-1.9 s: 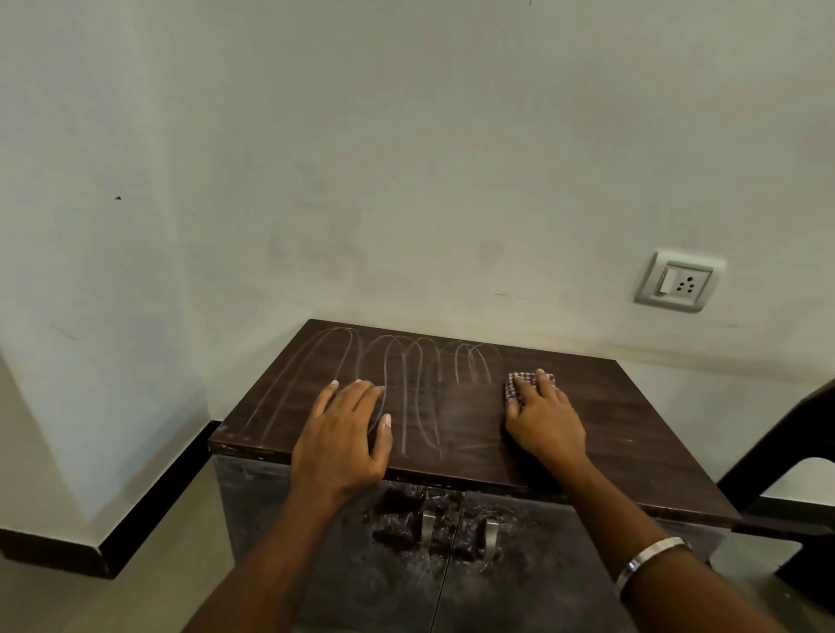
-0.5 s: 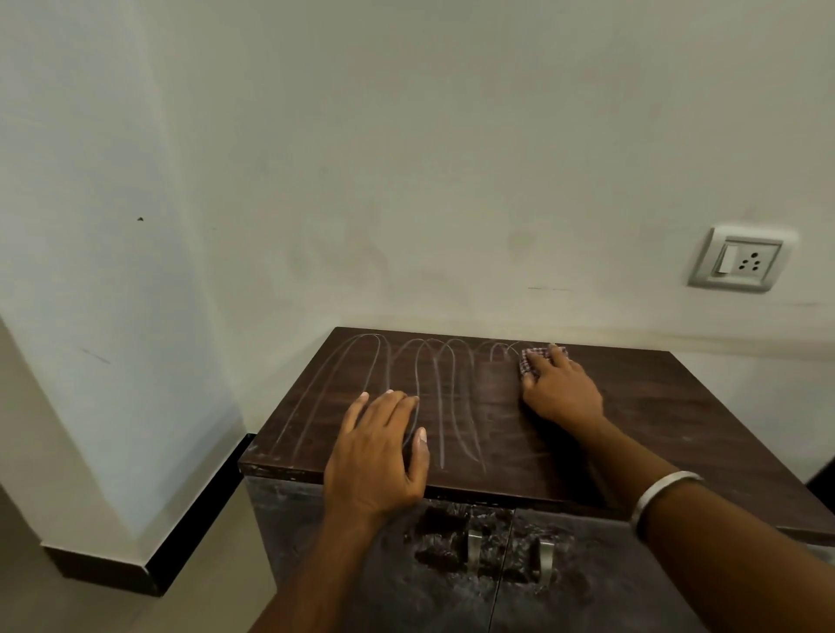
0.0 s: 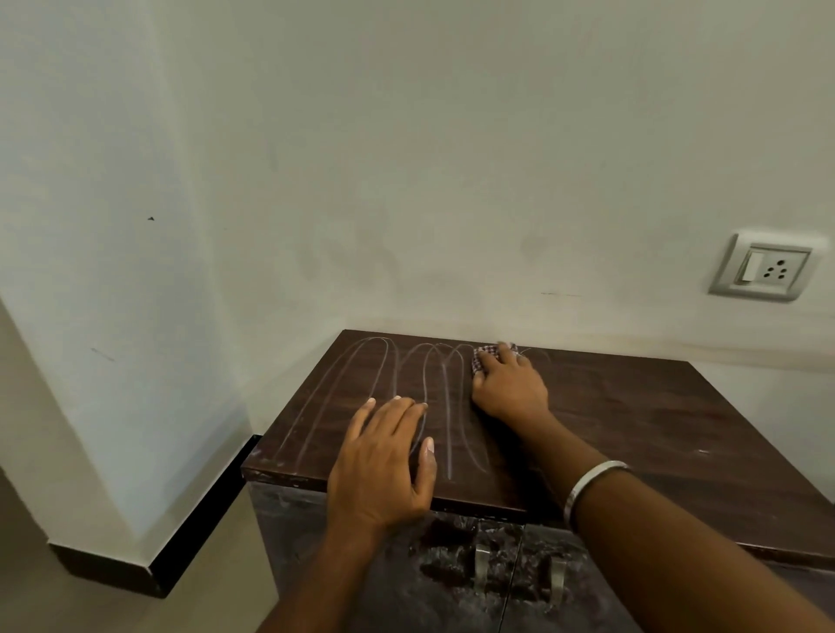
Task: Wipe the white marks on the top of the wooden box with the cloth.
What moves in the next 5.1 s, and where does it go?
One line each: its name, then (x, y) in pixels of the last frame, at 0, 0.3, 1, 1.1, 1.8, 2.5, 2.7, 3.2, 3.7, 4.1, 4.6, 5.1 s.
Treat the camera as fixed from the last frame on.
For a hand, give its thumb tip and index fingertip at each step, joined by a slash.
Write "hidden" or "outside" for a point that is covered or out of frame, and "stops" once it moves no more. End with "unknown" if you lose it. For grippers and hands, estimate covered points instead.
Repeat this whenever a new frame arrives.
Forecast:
checkered cloth: (493, 358) (557, 355) (538, 346) (537, 345) (518, 340) (514, 344) (472, 351) (534, 363) (468, 378) (520, 388) (525, 405) (458, 421)
left hand: (430, 441)/(425, 408) (431, 441)/(426, 409) (430, 443)/(427, 407) (421, 445)/(419, 409) (371, 431)/(371, 398) (368, 434)/(368, 402) (368, 432)/(366, 402) (367, 433)/(366, 405) stops
right hand: (476, 368)/(480, 347) (539, 365)/(546, 345) (521, 355)/(529, 336) (521, 355)/(529, 336) (502, 350)/(511, 333) (498, 353)/(507, 336) (453, 364)/(462, 342) (516, 372)/(525, 351) (450, 391)/(457, 363) (499, 397)/(509, 370) (501, 418)/(509, 386) (429, 439)/(443, 399)

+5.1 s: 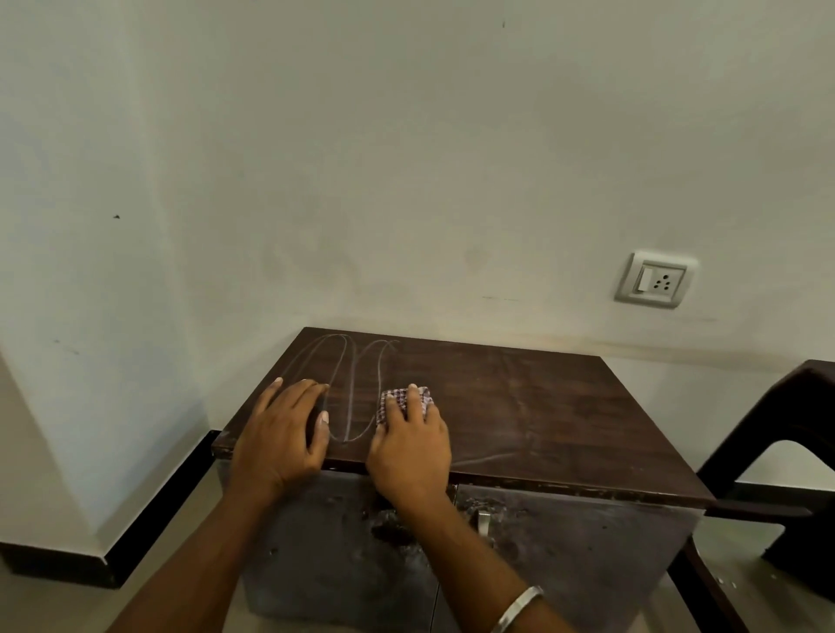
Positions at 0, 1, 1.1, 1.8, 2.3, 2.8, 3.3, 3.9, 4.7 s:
checkered cloth: (406, 403) (528, 418) (491, 415) (339, 400) (405, 393) (376, 378) (349, 364) (390, 354) (364, 340)
left hand: (324, 415)/(320, 392) (301, 410)/(300, 388) (299, 409)/(300, 389) (286, 406)/(292, 384) stops
right hand: (381, 418)/(394, 385) (503, 430)/(517, 402) (466, 427)/(482, 399) (306, 418)/(328, 384) (377, 406)/(397, 378) (354, 391)/(368, 367) (326, 377)/(341, 353) (370, 364)/(382, 345) (345, 349)/(357, 331)

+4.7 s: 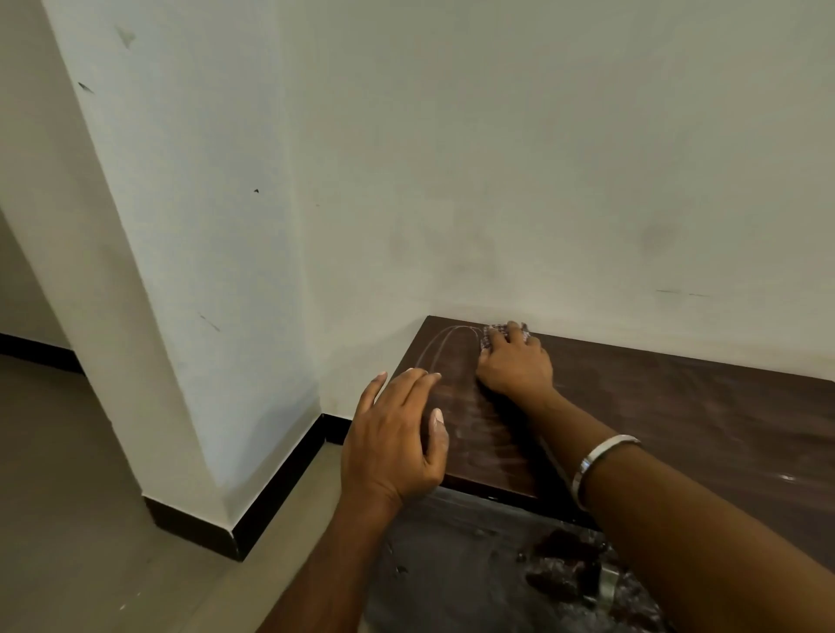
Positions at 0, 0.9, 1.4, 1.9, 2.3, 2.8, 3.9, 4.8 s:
checkered cloth: (504, 335) (470, 326) (499, 327) (517, 336) (437, 358) (546, 374) (548, 412) (389, 383)
left hand: (440, 412)/(436, 380) (440, 411)/(438, 378) (439, 413)/(438, 378) (438, 411)/(437, 377) (430, 410)/(430, 377) (429, 411)/(430, 377) (423, 411)/(424, 380) (366, 411)/(363, 379)
right hand: (483, 346)/(493, 324) (457, 337)/(462, 317) (480, 337)/(490, 318) (499, 344)/(507, 324) (417, 387)/(421, 353) (522, 386)/(530, 359) (522, 428)/(528, 389) (382, 400)/(375, 365)

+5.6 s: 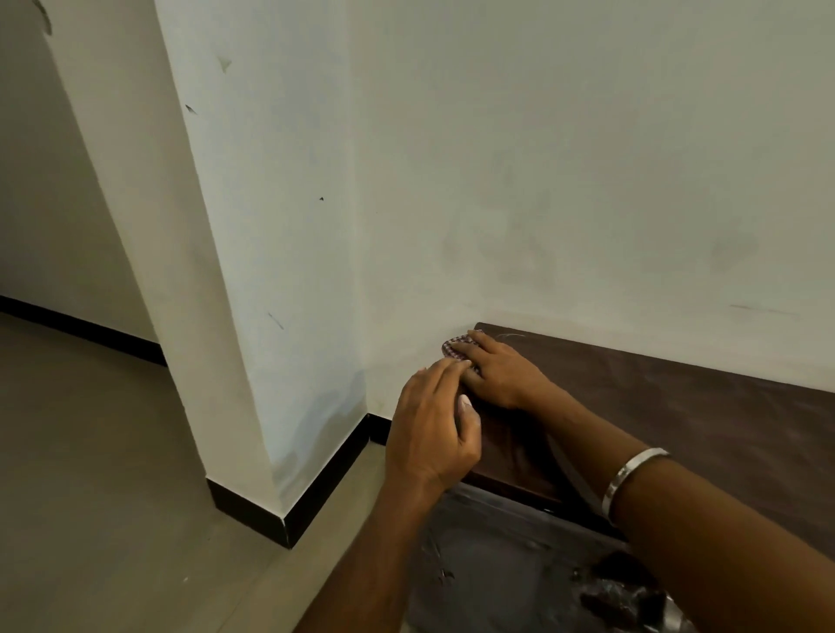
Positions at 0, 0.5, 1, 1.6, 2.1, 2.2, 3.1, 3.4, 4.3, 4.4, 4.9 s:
checkered cloth: (461, 348) (486, 328) (650, 366) outside (779, 411) (703, 395) (611, 433) outside outside (809, 524) (504, 521)
left hand: (466, 398)/(466, 363) (465, 398)/(466, 364) (463, 399)/(464, 371) (462, 404)/(457, 382) (465, 403)/(459, 381) (466, 403)/(461, 381) (514, 431)/(494, 411) (593, 460)/(569, 433) (631, 486)/(605, 444) (613, 482)/(586, 441) (481, 453)/(461, 424)
right hand: (457, 364)/(452, 339) (482, 337)/(481, 316) (643, 372)/(646, 349) outside (755, 425)/(758, 394) (681, 410)/(685, 379) (596, 455)/(590, 412) outside outside (750, 558)/(772, 481) (494, 571)/(480, 479)

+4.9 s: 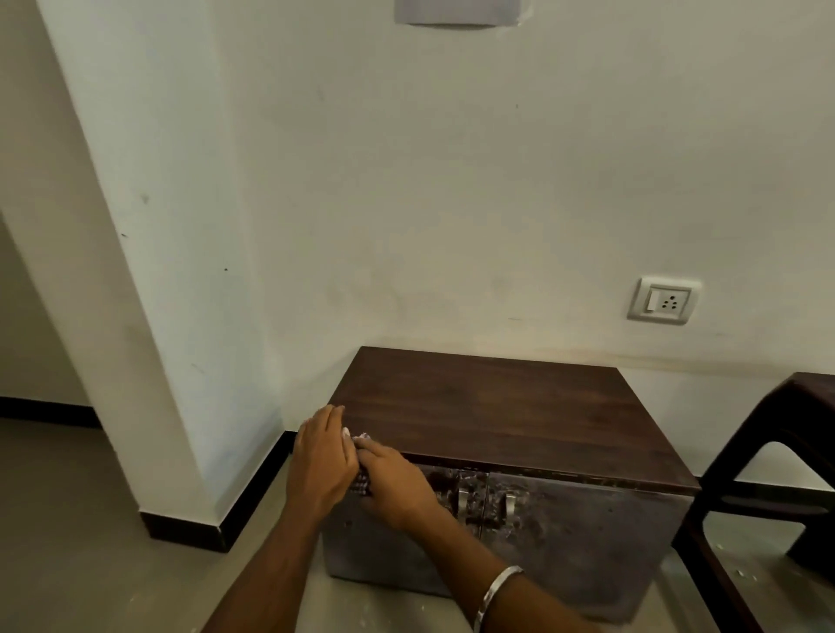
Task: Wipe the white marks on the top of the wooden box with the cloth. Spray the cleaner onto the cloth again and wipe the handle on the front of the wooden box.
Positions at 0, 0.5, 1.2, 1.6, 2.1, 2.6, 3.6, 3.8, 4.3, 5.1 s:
checkered cloth: (361, 465) (442, 478) (727, 425) outside outside outside outside (817, 253) (746, 275) (742, 283)
left hand: (344, 429)/(337, 417) (413, 440)/(414, 439) (698, 416)/(679, 401) outside/(802, 375) outside outside (834, 208)/outside (771, 226)/outside (713, 255)/(769, 264) (705, 264)/(753, 270)
right hand: (356, 491)/(347, 445) (446, 503)/(437, 464) (788, 387)/(739, 384) outside outside outside outside outside (828, 295)/(829, 309) outside

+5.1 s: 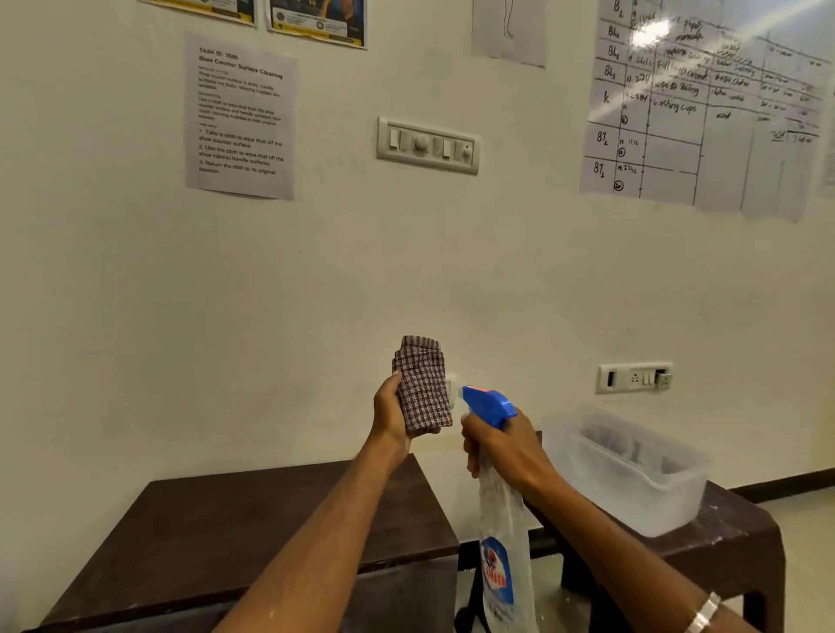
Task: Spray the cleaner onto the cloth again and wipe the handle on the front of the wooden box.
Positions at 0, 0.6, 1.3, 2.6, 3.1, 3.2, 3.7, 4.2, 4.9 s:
checkered cloth: (423, 384) (427, 390) (501, 386) (560, 422) (545, 415) (540, 412) (452, 414) (313, 510) (303, 615)
clear spray bottle with blue nozzle: (502, 519) (507, 522) (587, 404) (664, 426) (660, 436) (660, 436) (660, 436) (660, 436) hidden
left hand: (401, 373)/(427, 374) (406, 378)/(431, 378) (499, 377)/(508, 380) (560, 412)/(560, 411) (544, 405)/(545, 402) (539, 403)/(541, 401) (449, 402)/(456, 402) (307, 477)/(330, 489) (294, 583)/(305, 594)
right hand: (463, 419)/(465, 433) (464, 424)/(464, 431) (569, 312)/(573, 318) (641, 351)/(664, 367) (624, 358)/(708, 327) (624, 349)/(681, 311) (483, 378)/(462, 349) (339, 459)/(321, 450) (302, 573)/(297, 570)

